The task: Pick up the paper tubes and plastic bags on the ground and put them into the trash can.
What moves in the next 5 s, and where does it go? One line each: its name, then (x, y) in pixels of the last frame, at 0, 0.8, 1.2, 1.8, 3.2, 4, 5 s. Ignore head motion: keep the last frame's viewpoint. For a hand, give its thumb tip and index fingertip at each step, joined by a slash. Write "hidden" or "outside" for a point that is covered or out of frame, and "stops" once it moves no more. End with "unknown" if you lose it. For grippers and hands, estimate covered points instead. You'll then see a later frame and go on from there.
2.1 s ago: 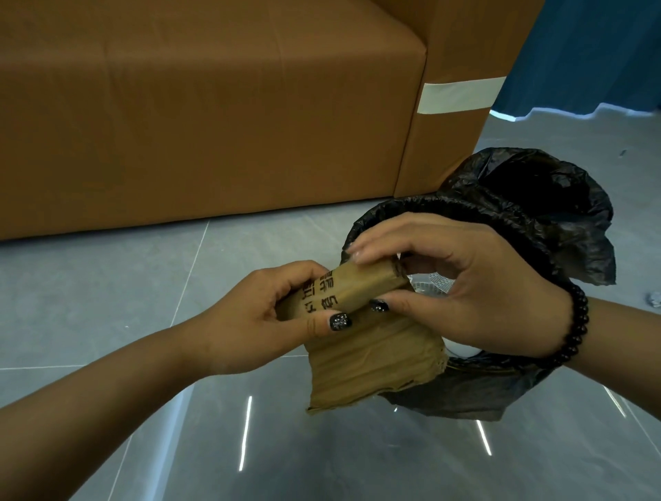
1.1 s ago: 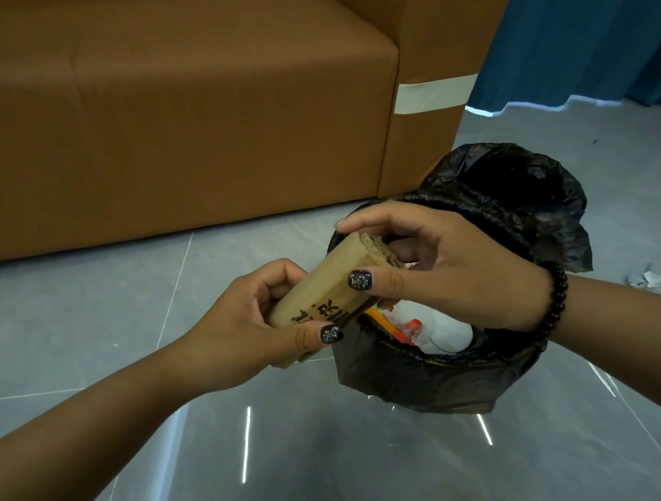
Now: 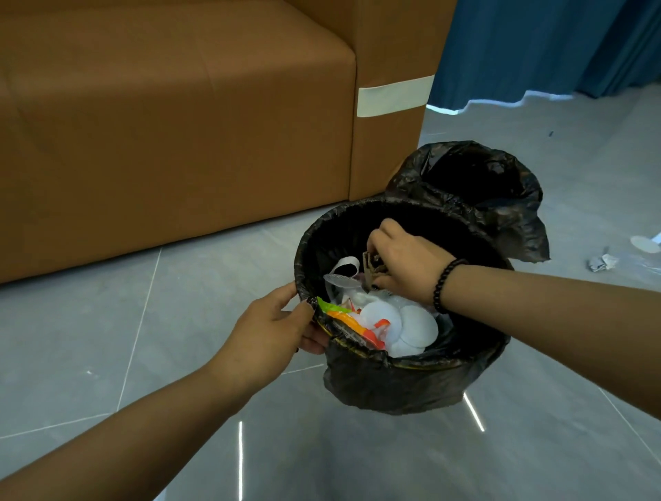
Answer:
rolled brown paper tube: (371, 269) (516, 229) stops
black-lined trash can: (403, 305) (427, 313) (574, 353) outside (623, 196) (631, 178) (611, 193)
small crumpled paper scrap: (602, 262) (602, 262) (602, 262) hidden hidden hidden outside
left hand: (313, 295)/(325, 277) (332, 335)/(346, 332) (448, 356)/(463, 361) (589, 265)/(602, 273) (523, 221)/(525, 225) (516, 191)/(528, 206) (569, 178)/(536, 160)
right hand: (374, 279)/(371, 249) (489, 294)/(466, 262) outside/(649, 288) outside outside outside outside

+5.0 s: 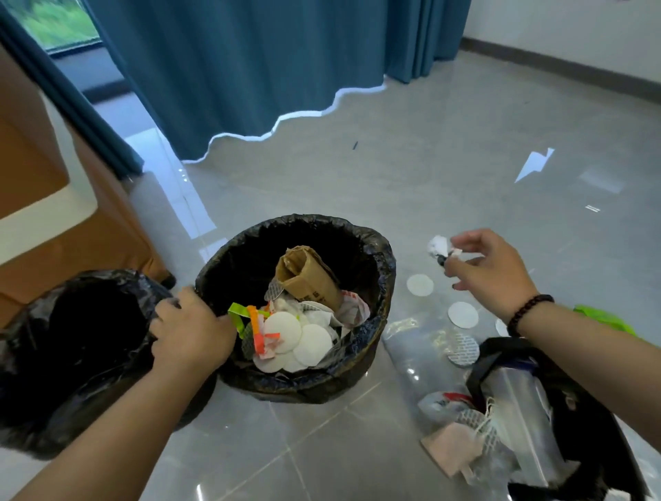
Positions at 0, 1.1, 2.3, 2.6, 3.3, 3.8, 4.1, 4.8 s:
clear zip plastic bag: (420, 356) (408, 364) (482, 356) (505, 364) (378, 346) (427, 439) (452, 402) (478, 416)
left hand: (225, 316)/(189, 297) (331, 296)/(317, 247) (427, 319)/(414, 288) (414, 320)/(432, 342) (406, 336)/(402, 341) (412, 348)/(412, 339) (421, 380)/(417, 343) (423, 392)/(428, 372)
right hand: (444, 258)/(449, 245) (417, 350)/(401, 322) (536, 349)/(515, 337) (585, 356)/(519, 316) (574, 347)/(571, 300) (508, 432)/(475, 355) (519, 399)/(498, 347) (525, 373)/(514, 359)

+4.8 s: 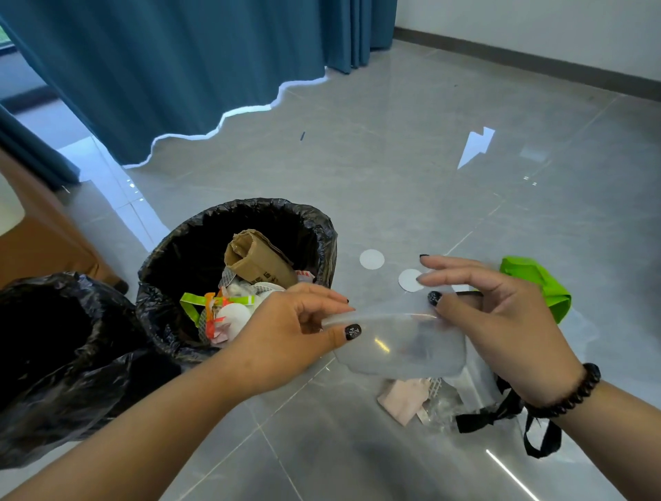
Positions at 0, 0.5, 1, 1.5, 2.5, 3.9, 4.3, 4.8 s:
clear zip plastic bag: (398, 343) (382, 356) (389, 326) (390, 346) (371, 332) (247, 267) (286, 293) (294, 285)
pale pink tissue: (403, 400) (403, 400) (403, 400) (403, 400) (403, 400) (403, 400) (403, 400) (409, 420)
left hand: (354, 333)/(358, 317) (328, 305)/(349, 297) (360, 330)/(367, 323) (350, 349)/(361, 305) (327, 320)/(337, 305) (233, 277)/(224, 276) (251, 316)/(272, 298) (308, 331)/(328, 296)
right hand: (436, 303)/(421, 290) (398, 337)/(395, 300) (413, 342)/(409, 310) (405, 326)/(402, 309) (389, 336)/(378, 294) (367, 315)/(355, 306) (382, 349)/(373, 342) (425, 413)/(399, 374)

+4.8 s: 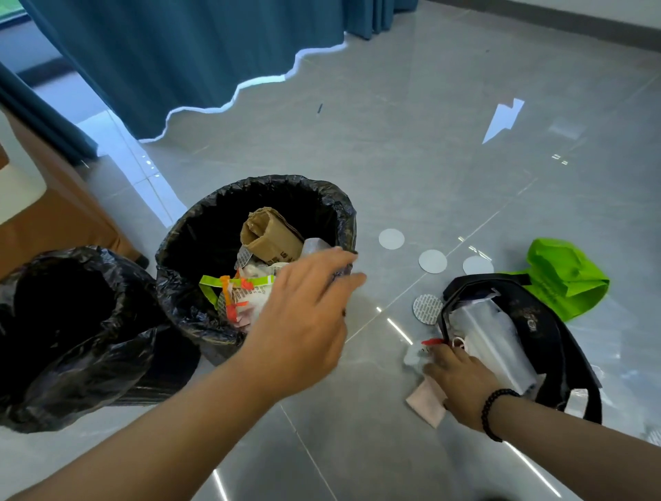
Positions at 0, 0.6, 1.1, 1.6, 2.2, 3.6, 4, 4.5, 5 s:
pale pink tissue: (428, 401) (401, 330) (374, 320) (261, 276) hidden (267, 284) stops
white plastic bag with red print: (419, 355) (419, 355) (419, 355) (419, 355) (440, 362) (576, 330) (534, 297) (524, 304) (531, 303)
round printed seal disc: hidden (457, 392) (457, 392) (457, 392) (456, 389) (425, 345) (264, 253) (298, 295) (298, 295)
left hand: (331, 311)/(352, 276) (370, 338)/(379, 304) (352, 305)/(351, 289) (236, 264)/(252, 261) (322, 274)/(329, 273) (411, 349)/(412, 347) (246, 257)/(245, 244) (393, 325)/(390, 292) (423, 367)/(415, 285)
right hand: (443, 395)/(418, 355) (413, 336)/(419, 336) (394, 339)/(391, 318) (411, 329)/(399, 318) (452, 387)/(437, 351) (501, 316)/(502, 309) (465, 288)/(457, 286) (457, 289)/(444, 288) (493, 285)/(432, 265)

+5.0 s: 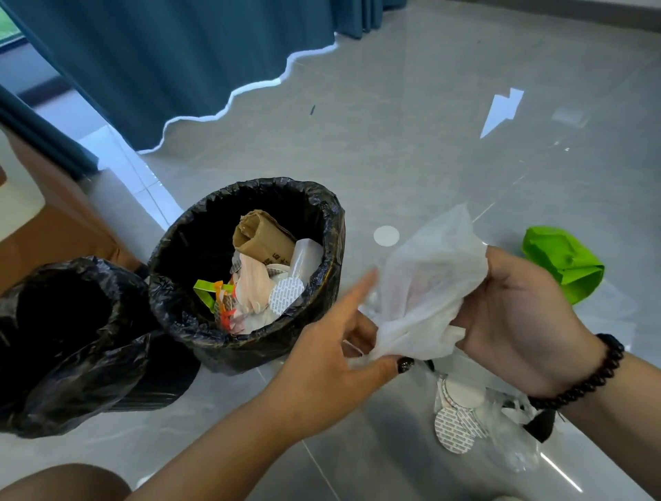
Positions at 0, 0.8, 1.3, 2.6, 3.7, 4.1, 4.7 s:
white plastic bag with red print: (426, 286) (371, 361) (393, 323) (428, 298) (395, 320) (408, 357) (401, 302)
left hand: (405, 360)/(396, 279) (343, 336)/(349, 328) (379, 347)/(391, 320) (384, 339)/(389, 328) (380, 308)/(377, 300) (398, 371)/(408, 356) (387, 329)/(395, 292)
right hand: (461, 276)/(408, 258) (403, 393)/(409, 366) (416, 355)/(415, 344) (416, 334)/(400, 323) (433, 392)/(429, 369) (438, 315)/(437, 311) (425, 327)/(408, 325)

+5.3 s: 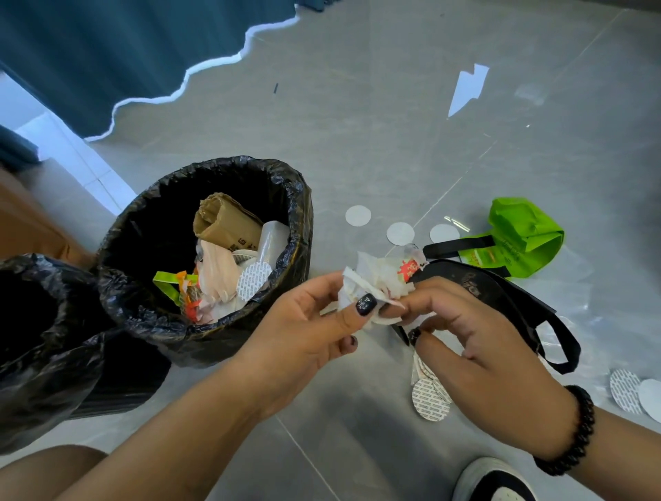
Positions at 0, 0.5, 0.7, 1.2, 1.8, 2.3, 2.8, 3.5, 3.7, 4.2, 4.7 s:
white plastic bag with red print: (376, 288) (215, 255) (229, 258) (235, 273) stops
bunch of round printed seal discs: (434, 378) (434, 378) (434, 378) (434, 378) (440, 375) (444, 372) (451, 382) (429, 374) (405, 373) (251, 232) hidden
left hand: (376, 308)/(378, 280) (223, 253)/(208, 245) (231, 269)/(209, 246) (357, 338)/(363, 338) (367, 352)/(380, 356) (355, 376)/(371, 370) (371, 396)/(386, 386) (368, 376)/(370, 353) (377, 358)/(379, 347) (230, 241)/(238, 235) (250, 286)/(229, 237)
right hand: (419, 341)/(380, 322) (401, 350)/(381, 344) (404, 354)/(382, 346) (421, 397)/(410, 358) (446, 410)/(418, 365) (437, 367)/(448, 363) (454, 390)/(470, 383) (425, 359)/(437, 341) (400, 342)/(412, 339) (415, 328)/(407, 337) (447, 402)/(431, 364)

